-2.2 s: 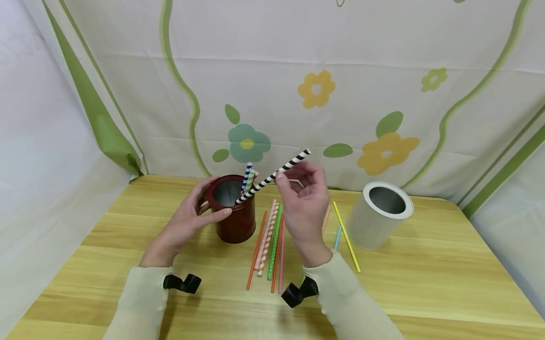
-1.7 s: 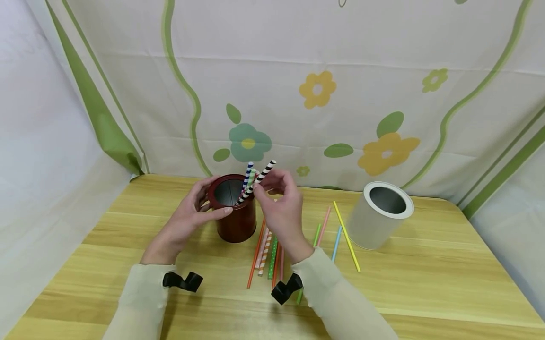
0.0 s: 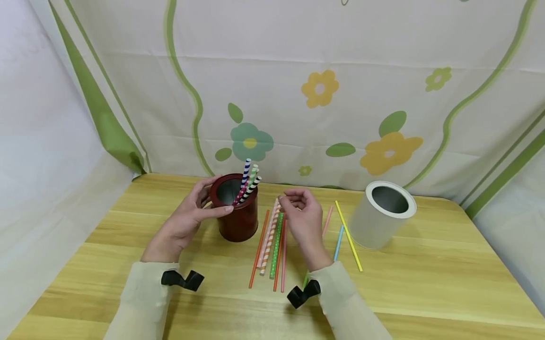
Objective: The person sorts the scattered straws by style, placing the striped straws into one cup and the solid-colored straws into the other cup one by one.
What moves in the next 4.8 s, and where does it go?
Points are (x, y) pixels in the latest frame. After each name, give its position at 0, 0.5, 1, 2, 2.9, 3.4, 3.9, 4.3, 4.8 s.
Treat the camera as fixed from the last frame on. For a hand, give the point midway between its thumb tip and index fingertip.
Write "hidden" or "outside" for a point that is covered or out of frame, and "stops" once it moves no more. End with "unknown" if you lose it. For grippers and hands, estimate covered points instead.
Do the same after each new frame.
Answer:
green polka-dot straw: (277, 244) (277, 244) (278, 242) (278, 243) (279, 241) (285, 231) (288, 220) (291, 213) (293, 194)
right hand: (282, 196) (281, 209) (279, 220) (280, 222) (277, 218) (284, 207) (289, 197) (293, 190) (302, 173)

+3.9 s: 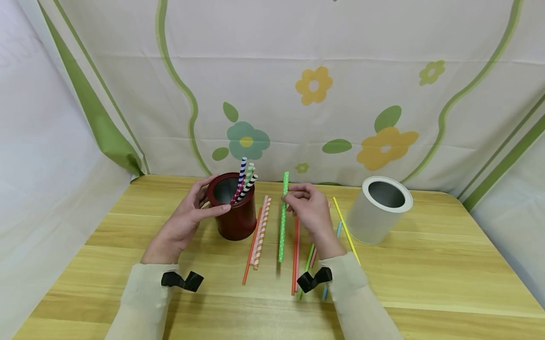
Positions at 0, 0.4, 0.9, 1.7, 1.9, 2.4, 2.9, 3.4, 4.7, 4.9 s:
green polka-dot straw: (284, 217) (286, 210) (288, 191) (272, 171) (264, 174) (252, 182) (247, 187) stops
right hand: (286, 194) (290, 188) (298, 170) (284, 161) (271, 167) (253, 181) (249, 188) (251, 186) (267, 210) (266, 213)

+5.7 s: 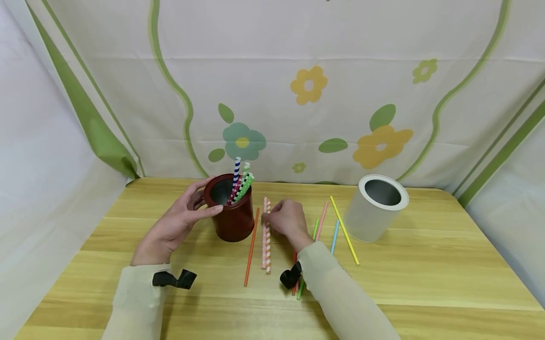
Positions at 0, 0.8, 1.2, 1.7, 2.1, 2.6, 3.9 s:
orange-and-white striped straw: (268, 237) (270, 234) (276, 222) (279, 218) (283, 215) (284, 203) (277, 178)
right hand: (266, 219) (269, 212) (276, 199) (285, 195) (291, 193) (297, 186) (298, 171)

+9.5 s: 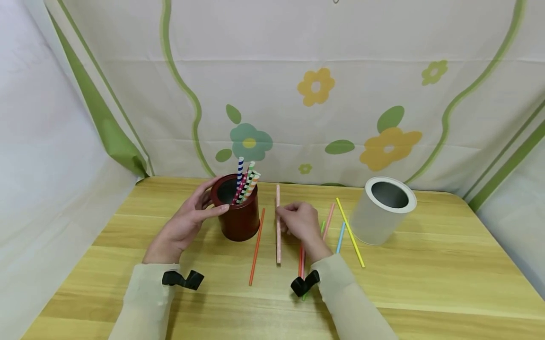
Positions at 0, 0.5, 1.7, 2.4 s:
pale pink patterned straw: (278, 224) (284, 209) (299, 176) (280, 177)
right hand: (278, 213) (287, 198) (306, 172) (284, 176)

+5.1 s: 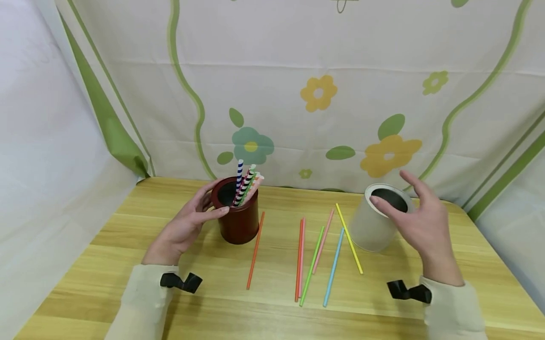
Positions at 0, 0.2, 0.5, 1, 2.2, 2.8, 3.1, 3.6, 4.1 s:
solid orange straw: (255, 250) (255, 250) (255, 250) (255, 250) (268, 252) (285, 231) (299, 211) (316, 179) (330, 168)
left hand: (222, 194) (222, 194) (211, 192) (239, 248) (269, 257) (284, 238) (299, 222) (321, 193) (337, 178)
right hand: (391, 184) (395, 193) (390, 197) (389, 196) (389, 198) stops

